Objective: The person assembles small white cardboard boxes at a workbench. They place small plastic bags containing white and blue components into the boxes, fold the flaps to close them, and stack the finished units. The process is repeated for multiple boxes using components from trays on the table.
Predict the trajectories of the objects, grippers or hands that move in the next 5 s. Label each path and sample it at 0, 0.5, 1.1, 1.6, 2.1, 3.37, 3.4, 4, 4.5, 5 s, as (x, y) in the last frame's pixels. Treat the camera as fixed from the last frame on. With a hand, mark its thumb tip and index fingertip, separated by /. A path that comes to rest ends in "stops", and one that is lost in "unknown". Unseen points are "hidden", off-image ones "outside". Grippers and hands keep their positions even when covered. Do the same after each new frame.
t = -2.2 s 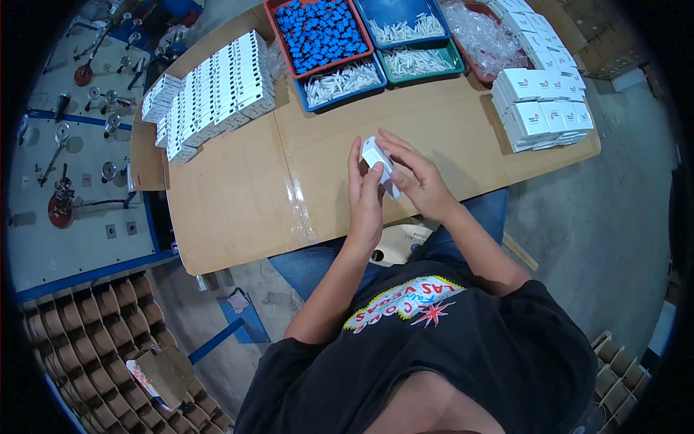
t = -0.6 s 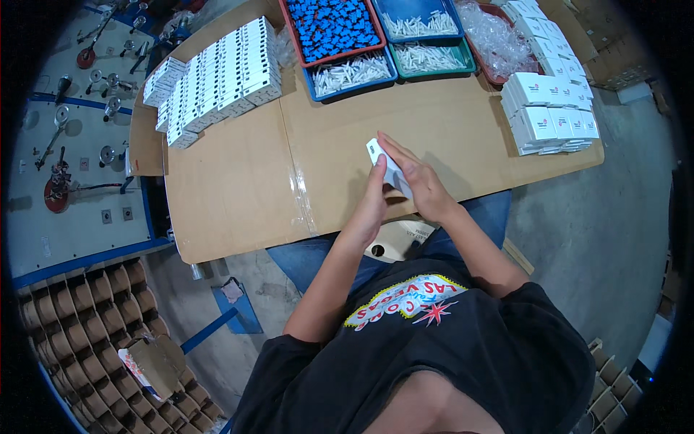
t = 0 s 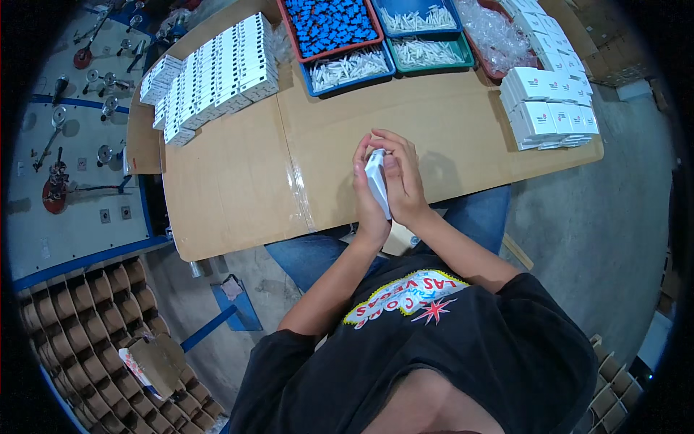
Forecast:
white box base with insert: (375, 182) (372, 176) (374, 171) (374, 175) (370, 169) (367, 166) (368, 168) (362, 178) (361, 184) (336, 174)
white square box lid: (381, 180) (380, 172) (380, 169) (381, 171) (378, 167) (375, 165) (374, 166) (366, 175) (366, 181) (347, 172)
left hand: (352, 161)/(373, 139) (352, 149)/(386, 152) (360, 154)/(391, 160) (364, 159)/(387, 159) (365, 159)/(356, 142) (392, 183)/(343, 140) (393, 188)/(344, 141) (384, 202)/(351, 148) (376, 205)/(347, 155) (309, 176)/(328, 142)
right hand: (386, 157)/(375, 143) (374, 197)/(372, 151) (387, 190)/(375, 146) (395, 191)/(376, 150) (376, 183)/(371, 144) (386, 168)/(372, 143) (382, 169)/(370, 145) (369, 169)/(358, 159) (374, 175)/(354, 180) (367, 180)/(363, 155)

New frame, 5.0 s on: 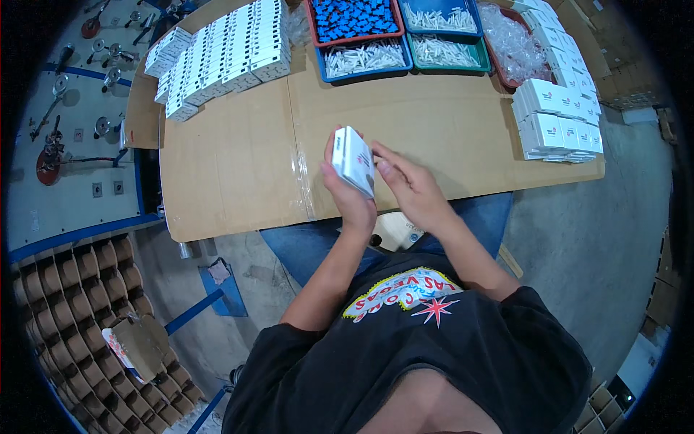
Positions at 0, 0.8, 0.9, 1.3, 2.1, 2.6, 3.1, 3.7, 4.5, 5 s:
white box base with insert: (348, 162) (369, 178) (369, 178) (388, 174) (366, 161) (374, 151) stops
white square box lid: (359, 162) (380, 170) (380, 170) (407, 145) (420, 151) stops
left hand: (320, 161)/(341, 129) (349, 148)/(387, 147) (350, 148)/(386, 147) (357, 152)/(395, 152) (367, 182)/(340, 148) (371, 173)/(348, 141) (377, 176)/(345, 141) (377, 180)/(342, 146) stops
right hand: (379, 171)/(375, 146) (372, 192)/(372, 150) (372, 190)/(373, 149) (414, 149)/(395, 139) (428, 146)/(427, 130) (424, 160)/(433, 143) (466, 119)/(466, 111) (521, 75)/(522, 74) (537, 83)/(537, 85) (540, 36)/(540, 39)

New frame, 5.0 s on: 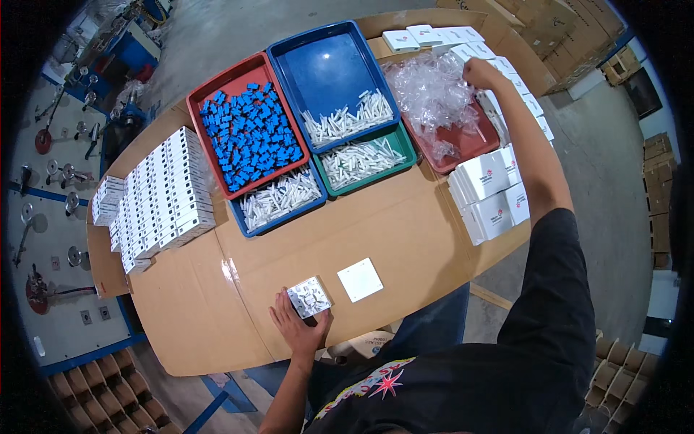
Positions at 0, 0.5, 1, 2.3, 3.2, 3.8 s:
small clear plastic bag: hidden (442, 54) (458, 44) (340, 279) (313, 295) (316, 301)
left hand: (325, 311)/(285, 292) (326, 311)/(285, 292) (330, 309)/(288, 288) (323, 287)/(333, 283) (300, 302)/(296, 300) (326, 313)/(320, 311)
right hand: (467, 77)/(468, 79) (448, 60)/(450, 56) (477, 36)/(478, 37) (358, 280)/(354, 279) (326, 297)/(324, 290) (332, 293)/(329, 287)

